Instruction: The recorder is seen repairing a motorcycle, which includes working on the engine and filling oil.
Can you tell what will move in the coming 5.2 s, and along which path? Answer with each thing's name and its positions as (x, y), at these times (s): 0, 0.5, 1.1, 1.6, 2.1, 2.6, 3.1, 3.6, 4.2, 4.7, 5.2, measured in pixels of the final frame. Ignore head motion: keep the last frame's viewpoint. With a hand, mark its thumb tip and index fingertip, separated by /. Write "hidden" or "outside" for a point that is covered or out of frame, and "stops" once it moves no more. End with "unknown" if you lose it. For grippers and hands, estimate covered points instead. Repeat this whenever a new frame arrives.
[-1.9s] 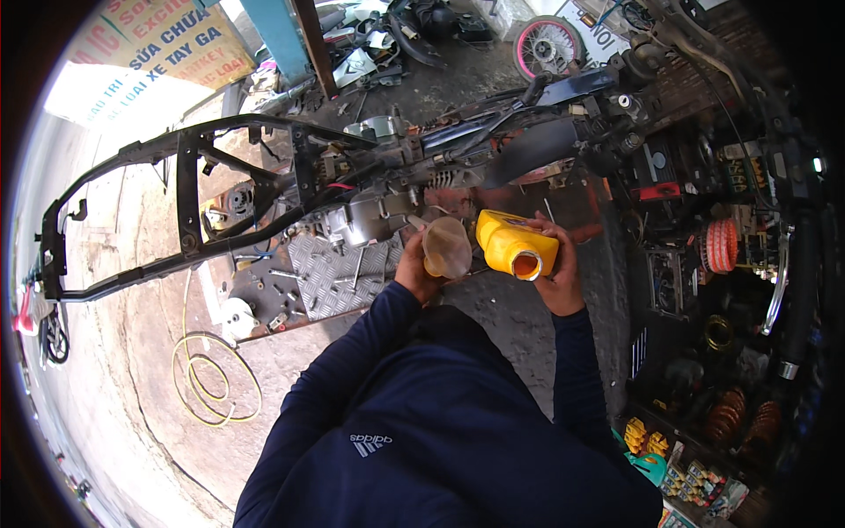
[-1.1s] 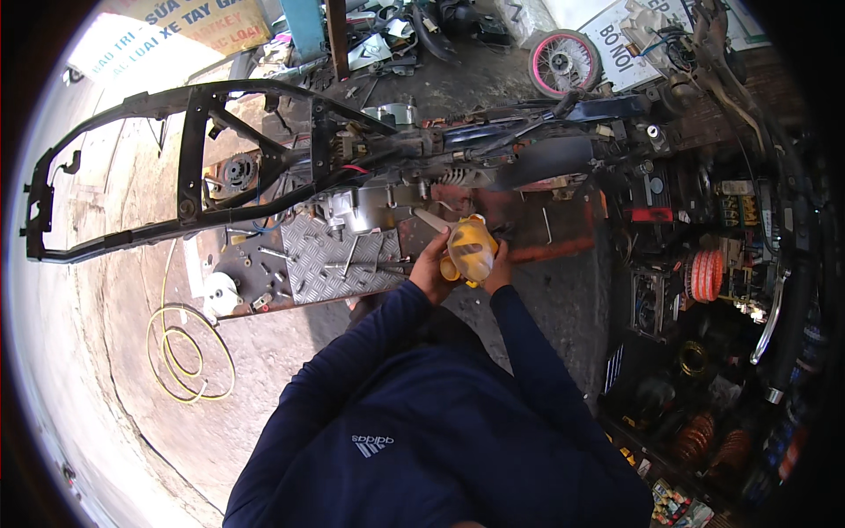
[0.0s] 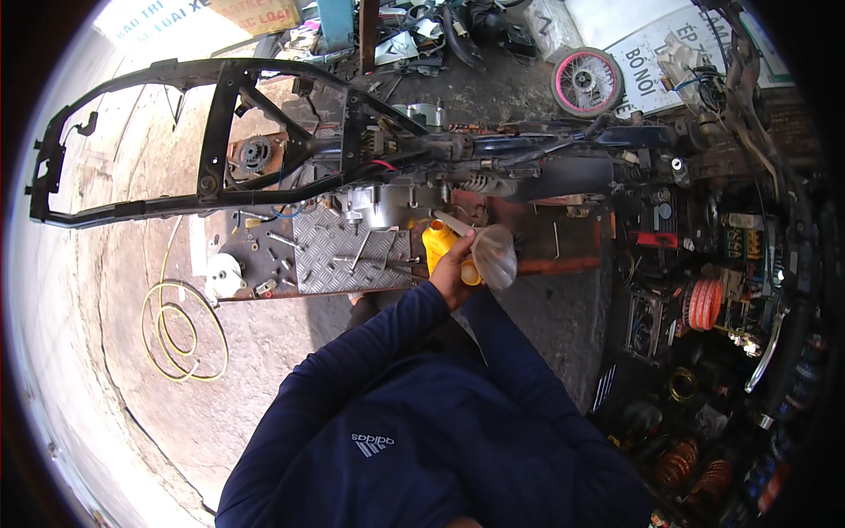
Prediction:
yellow oil bottle: (438, 246) (443, 254) (475, 262) (476, 292) (372, 275) (328, 242) stops
translucent plastic funnel: (491, 255) (504, 269) (506, 295) (516, 331) (364, 285) (313, 246) stops
yellow bottle cap: (470, 273) (482, 289) (452, 314) (503, 314) (361, 287) (311, 249) stops
dark cloth rag: hidden hidden (524, 264) (524, 264) (490, 259) (525, 259) (457, 233) (440, 200) (447, 223) (404, 305) (415, 312)
left hand: (470, 232)/(490, 237) (478, 246)/(501, 252) (434, 263)/(449, 290) (447, 285)/(463, 258) (363, 297)/(342, 285) (315, 259)/(301, 248) (316, 266)/(298, 251) (320, 275)/(297, 258) (320, 278)/(297, 264) (397, 305)/(395, 297) (409, 310)/(410, 307)
right hand: (464, 257)/(480, 239) (472, 263)/(483, 247) (485, 286)/(492, 271) (474, 308)/(483, 290) (491, 268)/(493, 249) (532, 271)/(538, 261) (461, 233)/(472, 228) (439, 217)/(448, 206) (443, 244)/(447, 233) (456, 268)/(463, 264) (464, 265)/(471, 260)

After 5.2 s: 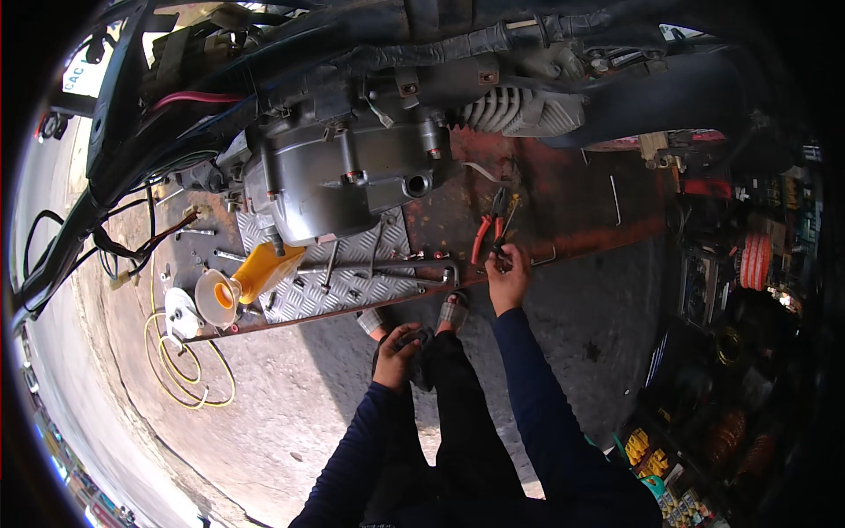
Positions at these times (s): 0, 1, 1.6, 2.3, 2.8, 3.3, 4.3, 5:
dark cloth rag: (417, 356) (473, 267) (450, 272) (451, 263) (443, 267) (455, 258) (410, 273) (391, 412)
oil dipstick with black cap: (502, 259) (488, 216) (424, 187) (420, 188) (430, 189) (572, 230) (561, 373) (420, 187)
left hand: (415, 338)/(417, 331) (443, 206)/(468, 193) (420, 223)/(440, 209) (419, 225)/(428, 209) (446, 248)/(434, 227) (463, 239)/(457, 211) (368, 240)/(378, 243) (382, 393)/(381, 394)
right hand: (493, 256)/(504, 247) (509, 225)/(515, 195) (437, 201)/(445, 181) (438, 195)/(438, 180) (462, 192)/(450, 175) (596, 243)/(603, 232) (575, 384)/(576, 382) (432, 200)/(434, 177)

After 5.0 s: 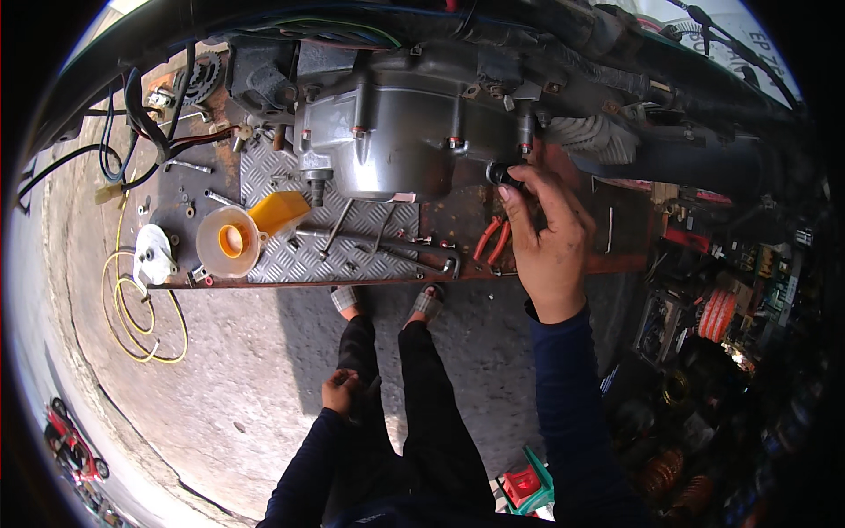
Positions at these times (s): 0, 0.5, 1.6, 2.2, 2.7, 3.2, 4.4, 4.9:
dark cloth rag: (366, 396) (252, 279) hidden hidden hidden hidden (257, 255) (258, 256)
red-handled pliers: (494, 235) (494, 235) (494, 235) (494, 235) (494, 235) (494, 235) (500, 223) (537, 265)
left hand: (356, 374)/(355, 376) (271, 267)/(239, 253) (265, 244)/(251, 229) (266, 244)/(250, 229) (262, 243)/(249, 230) (261, 245)/(247, 229) stops
right hand: (510, 190)/(521, 169) (515, 196)/(526, 180) (509, 189)/(518, 182) (509, 165)/(524, 181) (498, 192)/(505, 197) (504, 194)/(523, 170) (486, 239)/(505, 236) (512, 291)/(516, 270)

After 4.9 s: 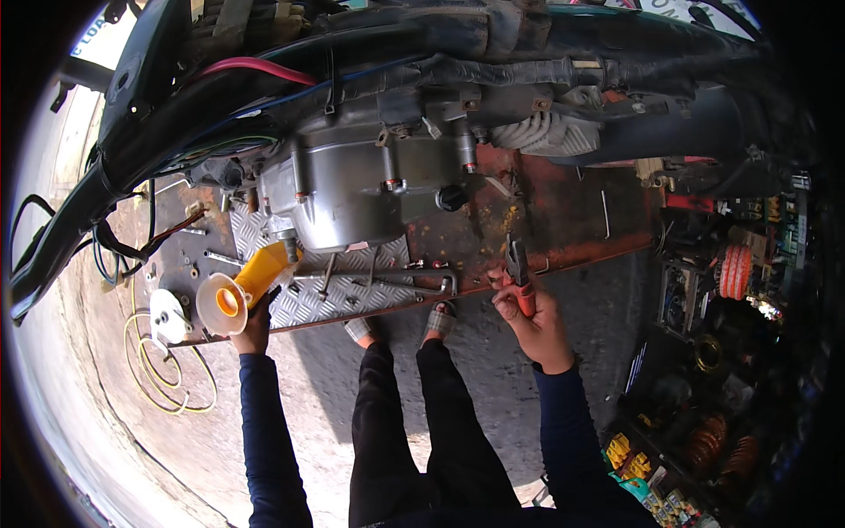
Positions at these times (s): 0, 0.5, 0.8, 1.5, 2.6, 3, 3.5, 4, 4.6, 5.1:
yellow oil bottle: (265, 268) (276, 263) (279, 263) (265, 291) (264, 404) (302, 391) (613, 344) (701, 327) (716, 301) (724, 285)
translucent plastic funnel: (223, 304) (245, 298) (258, 300) (264, 322) (262, 391) (308, 379) (621, 341) (706, 313) (702, 285) (721, 289)
yellow bottle cap: (227, 302) (245, 297) (255, 299) (257, 323) (258, 397) (300, 384) (620, 338) (707, 310) (703, 283) (722, 287)
red-handled pliers: (519, 275) (532, 259) (523, 247) (544, 211) (533, 187) (534, 266) (670, 426) (699, 381) (709, 283) (712, 267)
left hand: (266, 293)/(243, 279) (268, 294)/(250, 283) (273, 299)/(250, 284) (265, 326)/(244, 310) (291, 408)/(255, 393) (320, 405)/(287, 383) (604, 360)/(621, 331) (700, 326)/(706, 311) (701, 295)/(703, 283) (721, 292)/(724, 282)
right hand: (498, 305)/(500, 283) (569, 300)/(556, 302) (555, 284)/(547, 285) (575, 263)/(580, 220) (514, 218)/(511, 167) (546, 286)/(550, 267) (654, 429)/(653, 424) (694, 380)/(687, 377) (706, 281)/(700, 279) (728, 298)/(724, 296)

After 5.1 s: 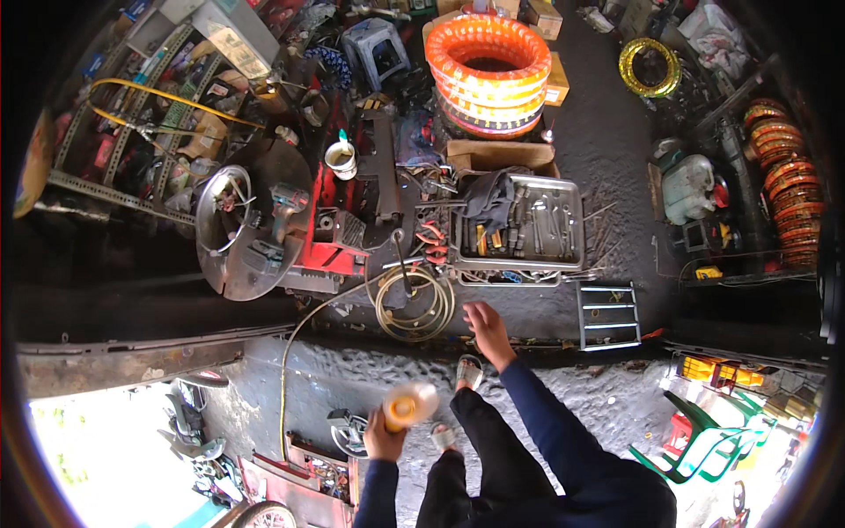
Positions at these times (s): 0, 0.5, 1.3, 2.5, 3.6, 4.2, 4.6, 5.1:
yellow oil bottle: (395, 417) (504, 451) (721, 421) (742, 369) (709, 355) (753, 393) (745, 436) (699, 525)
translucent plastic funnel: (411, 404) (554, 470) (728, 464) (762, 428) (734, 387) (740, 385) (740, 385) hidden
yellow bottle cap: (405, 407) hidden hidden hidden hidden hidden hidden outside
left hand: (408, 425)/(391, 407) (502, 461)/(517, 444) (710, 434)/(727, 422) (739, 366)/(749, 358) (705, 363)/(711, 339) (747, 397)/(757, 381) (737, 436)/(744, 429) outside
right hand: (471, 309)/(467, 309) (561, 509)/(560, 497) (724, 473)/(728, 465) (757, 448)/(755, 447) (730, 404)/(726, 410) (761, 390)/(766, 372) (752, 440)/(758, 425) outside

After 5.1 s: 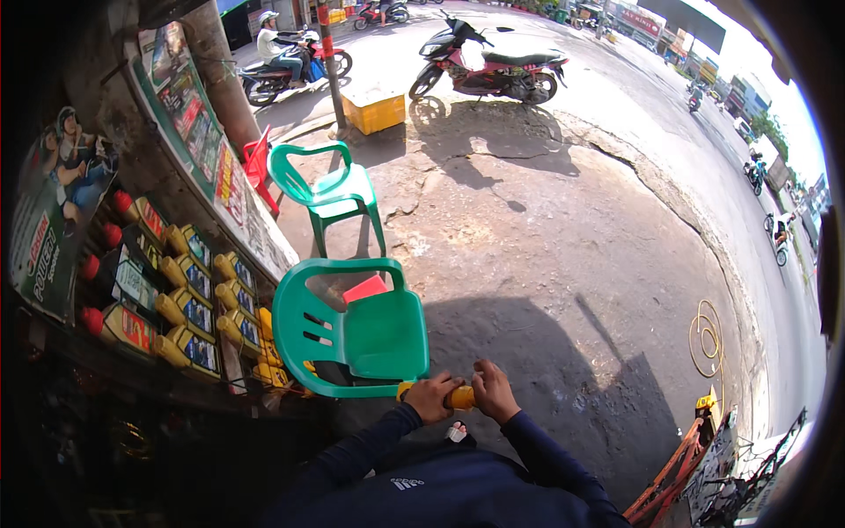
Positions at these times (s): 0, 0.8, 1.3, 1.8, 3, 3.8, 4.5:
yellow oil bottle: (438, 395) (500, 203) (434, 126) (378, 120) (182, 79) (148, 115) hidden
yellow bottle cap: (469, 396) (532, 213) (458, 120) (380, 103) (199, 72) hidden hidden
dark cloth rag: hidden (484, 203) (423, 129) (374, 130) (268, 108) (298, 107) (323, 108)
left hand: (452, 412)/(463, 385) (512, 217)/(522, 205) (445, 127)/(443, 116) (384, 113)/(375, 110) (266, 107)/(261, 109) (210, 97)/(202, 96) (317, 100)/(321, 111)
right hand: (478, 373)/(478, 369) (532, 212)/(532, 208) (459, 126)/(459, 127) (380, 102)/(377, 102) (200, 71)/(195, 71) (148, 110)/(144, 107) (333, 116)/(344, 112)

